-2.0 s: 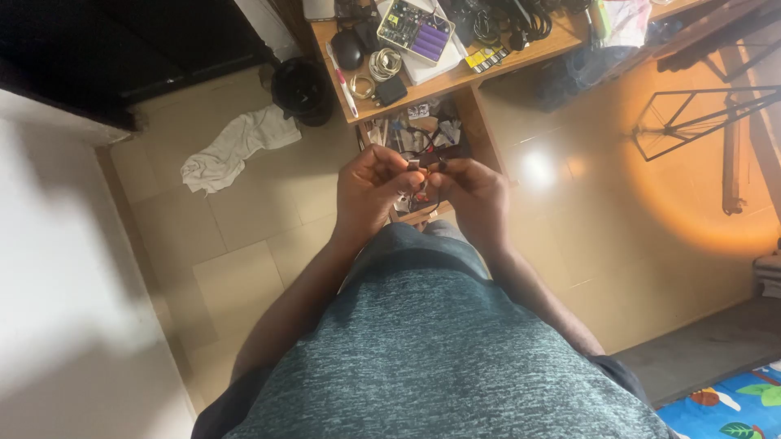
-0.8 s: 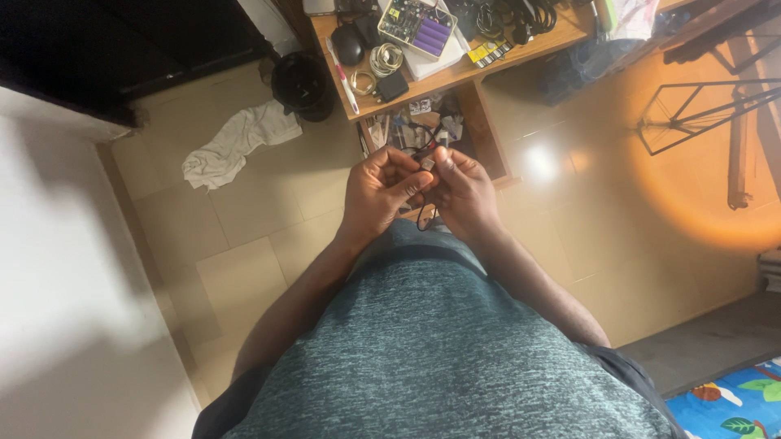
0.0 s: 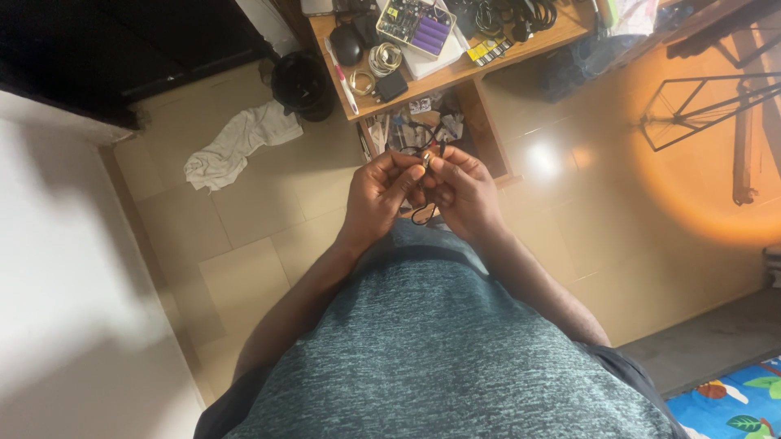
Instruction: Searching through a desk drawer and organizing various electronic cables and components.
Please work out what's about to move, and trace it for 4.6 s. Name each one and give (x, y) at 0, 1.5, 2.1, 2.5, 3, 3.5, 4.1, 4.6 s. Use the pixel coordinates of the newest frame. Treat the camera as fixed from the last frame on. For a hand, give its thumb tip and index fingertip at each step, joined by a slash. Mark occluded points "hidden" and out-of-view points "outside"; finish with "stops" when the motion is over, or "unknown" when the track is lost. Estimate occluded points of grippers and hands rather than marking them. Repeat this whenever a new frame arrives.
thin black USB cable: (427, 173) (429, 172) (431, 169) (426, 161) (425, 161) (415, 157) (422, 130) (441, 140)
left hand: (419, 170)/(423, 167) (422, 178)/(430, 173) (427, 184)/(425, 175) (420, 170)/(417, 164) (419, 170)/(419, 158) (403, 146)/(404, 145) (410, 124)/(406, 129) (450, 148)/(440, 130)
right hand: (440, 160)/(433, 158) (441, 165)/(436, 163) (442, 161)/(428, 158) (431, 168)/(421, 154) (430, 172)/(424, 168) (432, 167)/(421, 160) (440, 147)/(437, 125) (449, 145)/(441, 133)

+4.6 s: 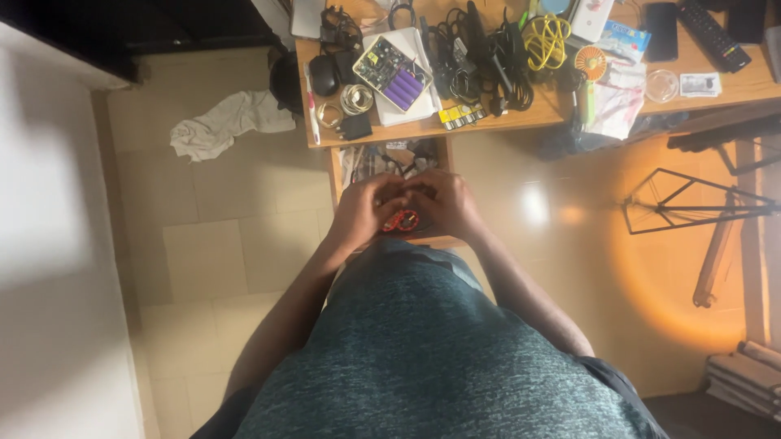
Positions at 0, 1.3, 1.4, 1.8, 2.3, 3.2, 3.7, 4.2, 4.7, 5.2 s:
thin black USB cable: (404, 190) (390, 179) (389, 182) (384, 181) (379, 178) (387, 176) (373, 176) (378, 180) (373, 176) (376, 173)
left hand: (408, 201)/(404, 182) (392, 182)/(392, 172) (390, 186)/(397, 169) (387, 192)/(384, 171) (377, 189)/(377, 187) (373, 192)/(385, 189) (370, 172)/(374, 185) (376, 177)/(374, 178) (343, 179)/(366, 159) (355, 168)/(371, 161)
right hand: (411, 196)/(407, 183) (395, 178)/(389, 161) (394, 173)/(392, 156) (392, 174)/(399, 159) (395, 175)/(396, 168) (418, 163)/(433, 149) (391, 189)/(372, 169) (391, 187)/(391, 171) (394, 167)/(401, 159) (398, 167)/(403, 164)

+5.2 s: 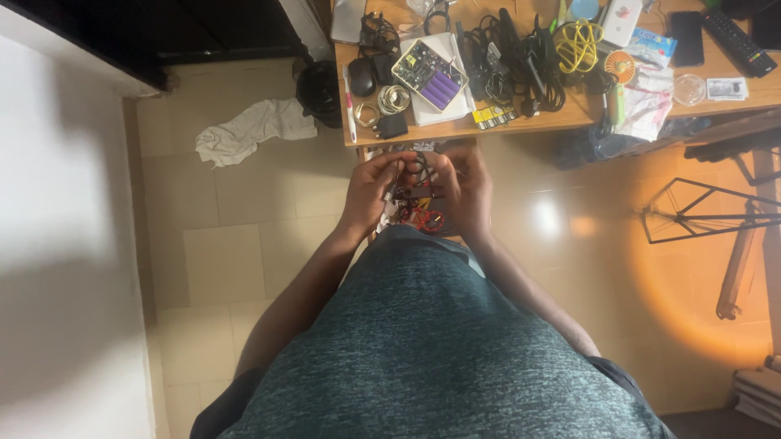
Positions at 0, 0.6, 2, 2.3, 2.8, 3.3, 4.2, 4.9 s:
thin black USB cable: (417, 168) (416, 168) (420, 165) (420, 163) (422, 165) (418, 164) (423, 161) (435, 166)
left hand: (397, 164)/(412, 157) (407, 164)/(410, 152) (412, 162)/(412, 156) (410, 159)/(412, 147) (417, 165)/(414, 142) (409, 158)/(414, 150) (418, 169)/(421, 147) (421, 169)/(424, 155)
right hand: (440, 162)/(443, 160) (424, 186)/(424, 174) (423, 176)/(419, 156) (436, 171)/(423, 151) (444, 164)/(429, 158) (423, 176)/(431, 157) (442, 168)/(439, 165) (430, 185)/(431, 173)

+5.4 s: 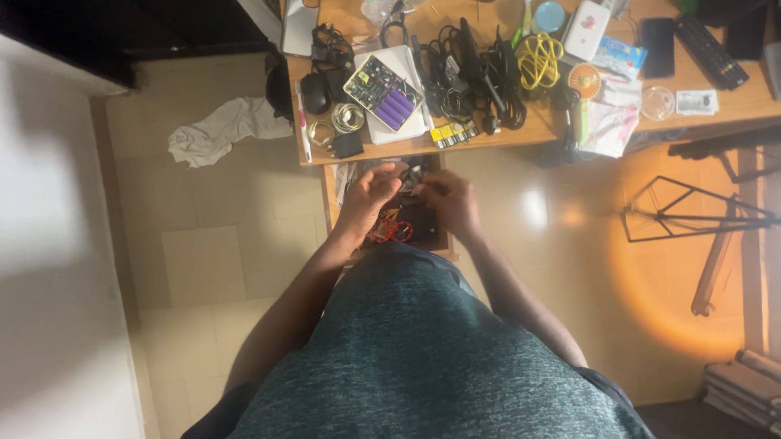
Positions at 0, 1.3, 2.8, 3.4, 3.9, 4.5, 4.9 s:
thin black USB cable: (411, 180) (466, 54) hidden hidden hidden hidden hidden
black power cord with plug: hidden (379, 186) (379, 186) (379, 186) (380, 195) (380, 174) (398, 148)
left hand: (396, 183)/(393, 168) (385, 178)/(390, 180) (359, 222)/(358, 224) (352, 244)/(354, 239) (353, 244)/(354, 241) (361, 197)/(352, 175) (362, 175)/(369, 180)
right hand: (420, 191)/(423, 182) (463, 64)/(457, 62) (396, 211)/(398, 206) (386, 203)/(386, 185) (385, 201)/(392, 200) (404, 185)/(403, 182) (446, 168)/(443, 158)

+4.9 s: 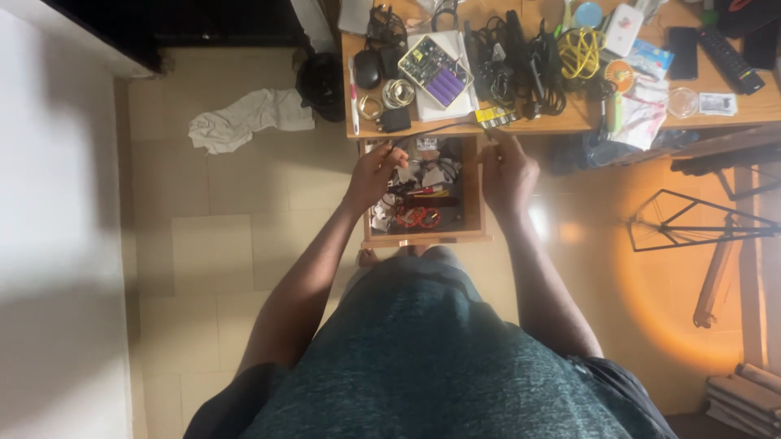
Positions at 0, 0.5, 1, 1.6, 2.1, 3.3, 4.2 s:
black power cord with plug: (437, 127) (444, 119) (424, 143) (442, 134) (446, 133) (419, 122) (407, 112)
left hand: (397, 152)/(403, 160) (402, 121)/(421, 116) (427, 119)/(432, 121) (435, 129)/(441, 139) (432, 123)/(428, 146) (390, 97)/(402, 117) (365, 88)/(381, 96)
right hand: (493, 144)/(490, 133) (477, 142)/(481, 147) (445, 168)/(442, 159) (455, 138)/(457, 134) (472, 132)/(471, 129) (428, 157)/(428, 143) (407, 186)/(413, 153)

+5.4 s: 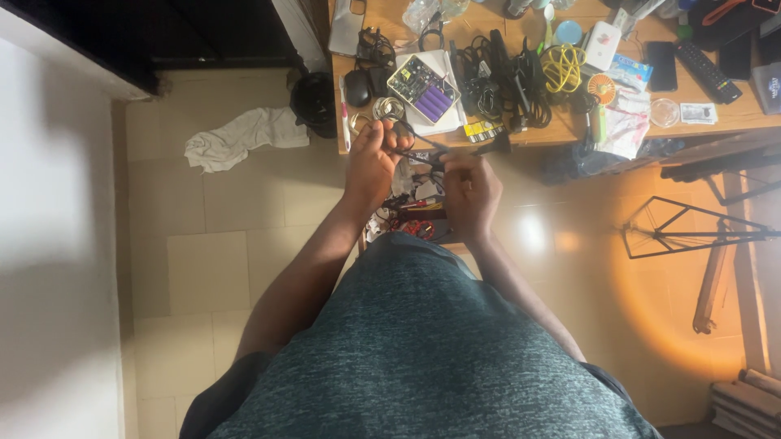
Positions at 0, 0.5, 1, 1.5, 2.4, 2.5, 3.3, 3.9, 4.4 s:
black power cord with plug: (422, 145) (421, 142) (444, 142) (442, 168) (433, 157) (432, 148) (455, 175) (449, 162) (429, 167)
left hand: (375, 122)/(389, 128) (379, 128)/(393, 141) (436, 151)/(447, 136) (411, 145)/(421, 137) (425, 150)/(425, 141) (440, 154)/(444, 138) (452, 183)/(459, 169) (451, 177)/(435, 181) (422, 163)/(437, 186)
right hand: (454, 166)/(451, 165) (465, 158)/(463, 137) (444, 149)/(444, 140) (481, 159)/(479, 136) (455, 167)/(445, 162) (446, 171)/(435, 165) (460, 133)/(463, 140) (469, 137)/(461, 143) (459, 150)/(448, 139)

